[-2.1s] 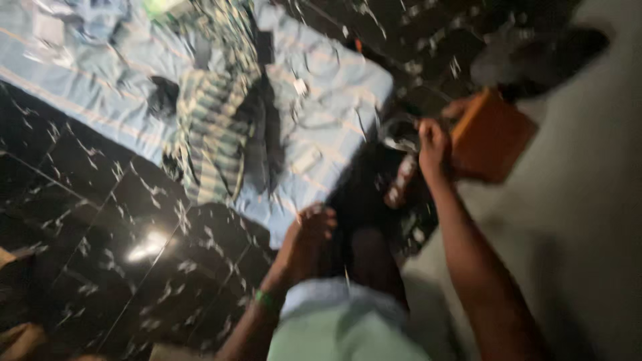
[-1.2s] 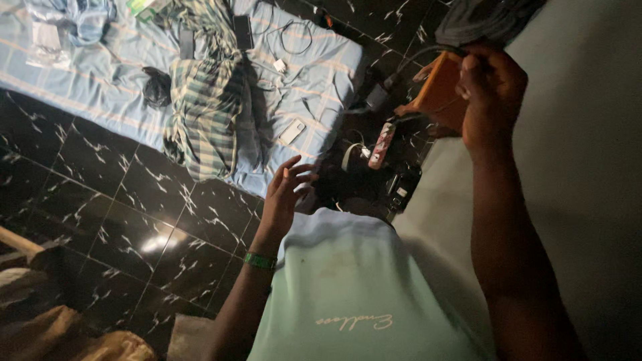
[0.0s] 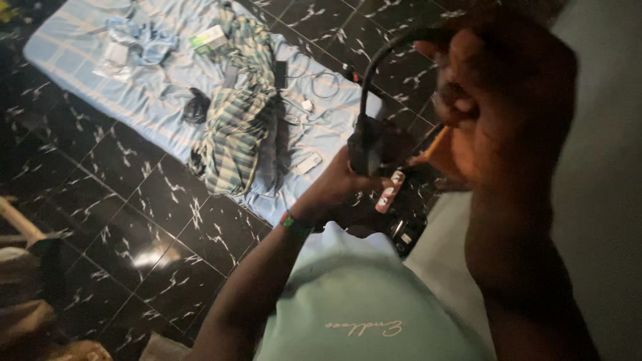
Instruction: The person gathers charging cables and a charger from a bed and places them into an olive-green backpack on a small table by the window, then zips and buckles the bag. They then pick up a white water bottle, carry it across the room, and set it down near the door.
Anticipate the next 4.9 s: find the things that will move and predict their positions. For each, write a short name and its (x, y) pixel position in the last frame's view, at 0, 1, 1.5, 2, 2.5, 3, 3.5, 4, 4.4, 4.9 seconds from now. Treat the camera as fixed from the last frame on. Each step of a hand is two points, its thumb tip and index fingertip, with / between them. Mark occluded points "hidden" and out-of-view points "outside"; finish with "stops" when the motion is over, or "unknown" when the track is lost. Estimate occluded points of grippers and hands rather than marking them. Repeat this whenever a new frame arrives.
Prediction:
black laptop charger with cable: (366, 145) (259, 146) (158, 331) (209, 299) (213, 307) (173, 354) outside outside outside outside
left hand: (389, 187)/(394, 142) (312, 186)/(295, 166) outside (137, 333)/(140, 339) (214, 294)/(225, 298) (200, 335)/(228, 323) outside (36, 332)/(22, 318) outside outside
right hand: (465, 48)/(463, 45) (304, 214)/(302, 194) (320, 230)/(318, 226) (336, 215)/(333, 207) (190, 360)/(200, 345) outside outside outside outside outside

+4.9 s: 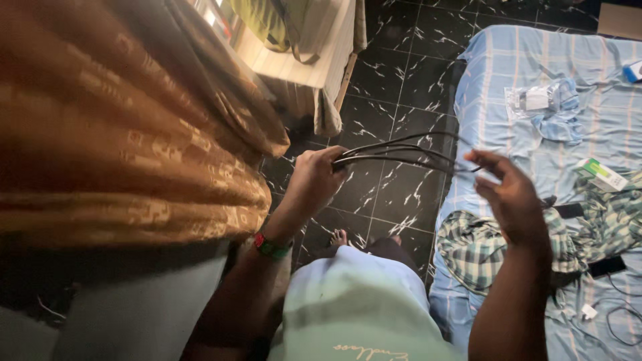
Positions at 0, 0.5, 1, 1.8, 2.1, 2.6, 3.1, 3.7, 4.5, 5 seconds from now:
black laptop charger with cable: (381, 154) (406, 116) (423, 38) outside outside outside outside outside outside outside
left hand: (350, 168)/(351, 158) (393, 124)/(397, 94) (417, 54)/(415, 41) outside outside outside outside outside outside outside
right hand: (476, 183)/(475, 154) (406, 127)/(408, 81) (444, 37)/(436, 23) outside outside outside outside outside outside outside

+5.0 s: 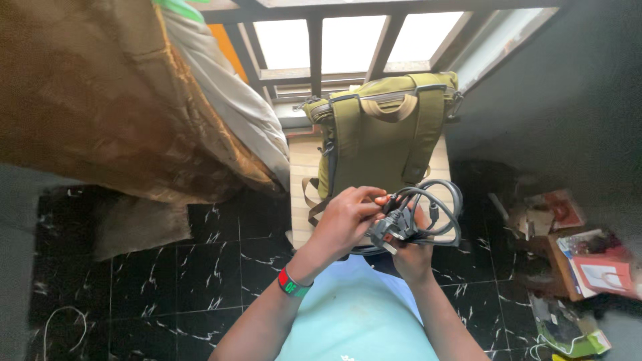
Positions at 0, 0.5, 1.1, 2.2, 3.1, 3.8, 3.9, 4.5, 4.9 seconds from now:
black laptop charger with cable: (409, 221) (457, 208) (496, 177) (494, 183) (541, 201) (378, 218) (377, 223) (369, 248) (366, 246)
olive-green backpack: (381, 138) (374, 136) (364, 144) (368, 216) (367, 215) (361, 227) (361, 227) (361, 243) (357, 249)
left hand: (383, 218)/(382, 213) (355, 89)/(360, 84) (371, 109)/(357, 101) (364, 252)/(363, 246) (375, 270)/(384, 248) (324, 235)/(316, 236) (306, 220)/(299, 222) (359, 216)/(351, 211) (348, 212)/(352, 206)
right hand: (384, 223)/(391, 202) (420, 216)/(438, 189) (466, 192)/(479, 160) (482, 200)/(484, 167) (523, 209)/(530, 181) (398, 233)/(361, 200) (397, 242)/(359, 205) (375, 278)/(364, 235) (375, 264)/(384, 231)

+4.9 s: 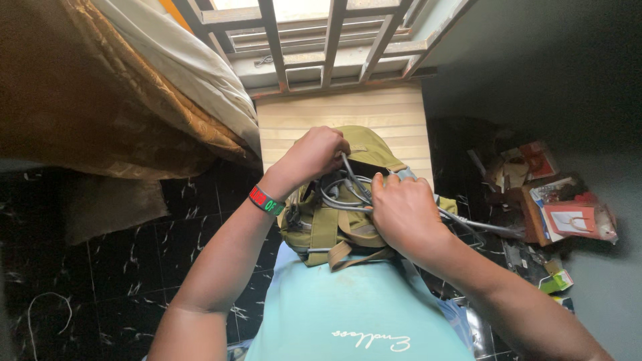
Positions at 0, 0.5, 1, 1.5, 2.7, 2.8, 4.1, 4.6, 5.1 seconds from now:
black laptop charger with cable: (361, 194) (363, 183) (366, 191) (375, 195) (369, 182) (368, 181) (356, 179) (348, 173) (344, 177)
left hand: (340, 162)/(344, 156) (338, 157)/(342, 151) (337, 174)/(335, 176) (349, 177)/(344, 175) (344, 164)/(345, 160) (344, 164)/(347, 159) (345, 151)/(352, 144) (343, 150)/(351, 145) (337, 163)/(350, 156)
right hand: (371, 211)/(379, 177) (382, 187)/(385, 180) (382, 225)/(365, 162) (368, 216)/(361, 180) (371, 222)/(384, 166) (367, 242)/(379, 176) (352, 216)/(368, 157) (365, 189)/(366, 159) (337, 203)/(347, 165)

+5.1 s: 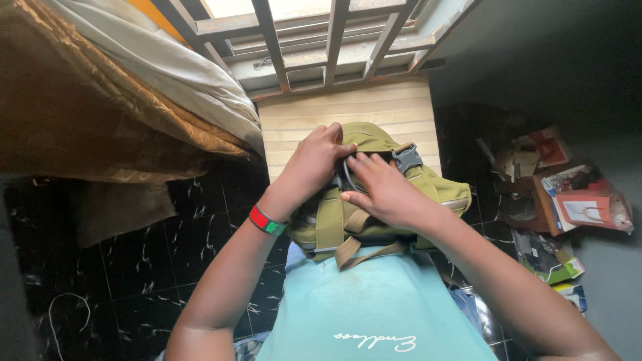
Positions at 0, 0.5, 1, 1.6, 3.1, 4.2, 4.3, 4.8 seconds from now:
black laptop charger with cable: (349, 172) (351, 170) (355, 185) (356, 182) hidden hidden hidden hidden
left hand: (342, 158)/(355, 150) (339, 154)/(343, 146) (339, 176)/(344, 170) (338, 175)/(342, 167) (393, 164)/(396, 160) (335, 161)/(335, 160) (338, 163)/(336, 160) (342, 177)/(330, 156)
right hand: (343, 200)/(352, 159) (349, 188)/(347, 162) (360, 201)/(370, 177) (383, 195)/(381, 184) (400, 147)/(408, 136) (384, 162)/(389, 149) (386, 157)/(388, 147) (391, 162)/(389, 157)

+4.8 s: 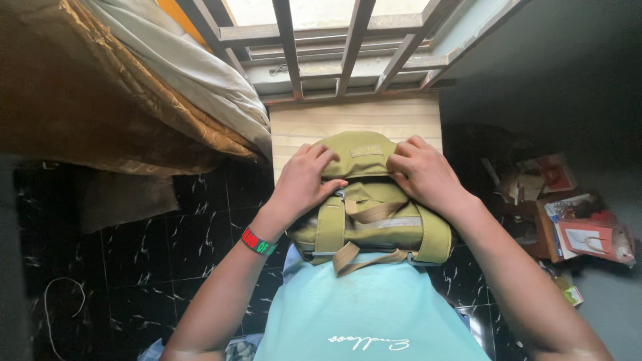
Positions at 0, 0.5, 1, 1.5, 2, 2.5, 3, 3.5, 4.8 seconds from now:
olive-green backpack: (368, 199) (365, 199) (367, 198) (369, 197) (374, 197) (369, 152) (364, 115) (363, 109) (351, 113)
left hand: (345, 186)/(336, 164) (346, 191)/(342, 191) (334, 184)/(335, 177) (312, 191)/(322, 178) (309, 226)/(287, 229) (288, 138)/(285, 153) (276, 74)/(287, 94) (335, 142)/(298, 116) (365, 219)/(364, 201)
right hand: (395, 176)/(393, 170) (394, 195)/(392, 186) (400, 194)/(394, 185) (407, 176)/(400, 171) (464, 208)/(464, 211) (464, 119)/(451, 118) (465, 73)/(453, 65) (394, 134)/(431, 104) (385, 219)/(384, 211)

